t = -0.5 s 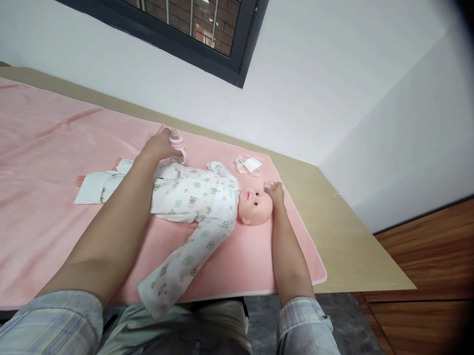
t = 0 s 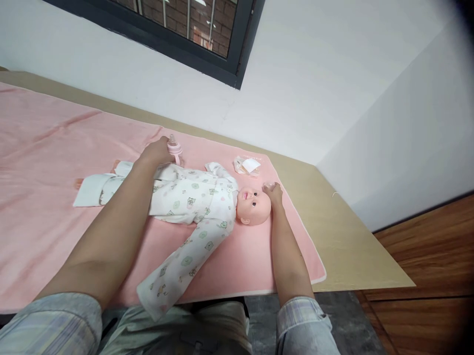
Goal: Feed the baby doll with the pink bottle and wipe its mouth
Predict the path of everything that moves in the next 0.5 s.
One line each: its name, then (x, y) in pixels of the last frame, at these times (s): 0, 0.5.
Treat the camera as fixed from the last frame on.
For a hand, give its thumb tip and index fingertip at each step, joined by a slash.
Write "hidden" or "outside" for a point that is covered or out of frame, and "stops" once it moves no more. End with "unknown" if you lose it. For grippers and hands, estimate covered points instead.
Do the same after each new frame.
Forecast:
right hand: (265, 187)/(273, 182) (274, 179)/(278, 178)

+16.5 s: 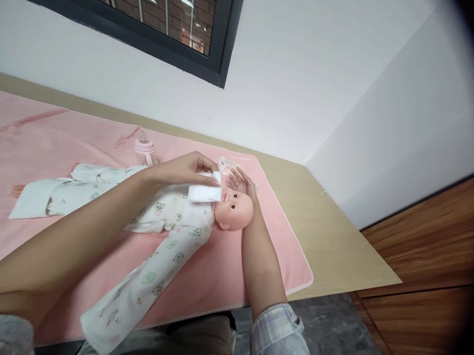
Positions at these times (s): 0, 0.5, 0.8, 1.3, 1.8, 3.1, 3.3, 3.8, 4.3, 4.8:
white folded wipe: (206, 190) (211, 200) (211, 201) (213, 196) (217, 194) (220, 197) (220, 196) (214, 200) stops
left hand: (219, 185)/(215, 187) (219, 197)/(220, 199) (218, 197)/(219, 199) (217, 192)/(219, 194) (218, 189)/(222, 195) (219, 191)/(224, 198) (219, 189)/(225, 196) (215, 196)/(221, 197) stops
right hand: (243, 173)/(238, 167) (240, 174)/(235, 171) (238, 175)/(234, 171) (237, 176)/(233, 172) (236, 176)/(233, 176) unknown

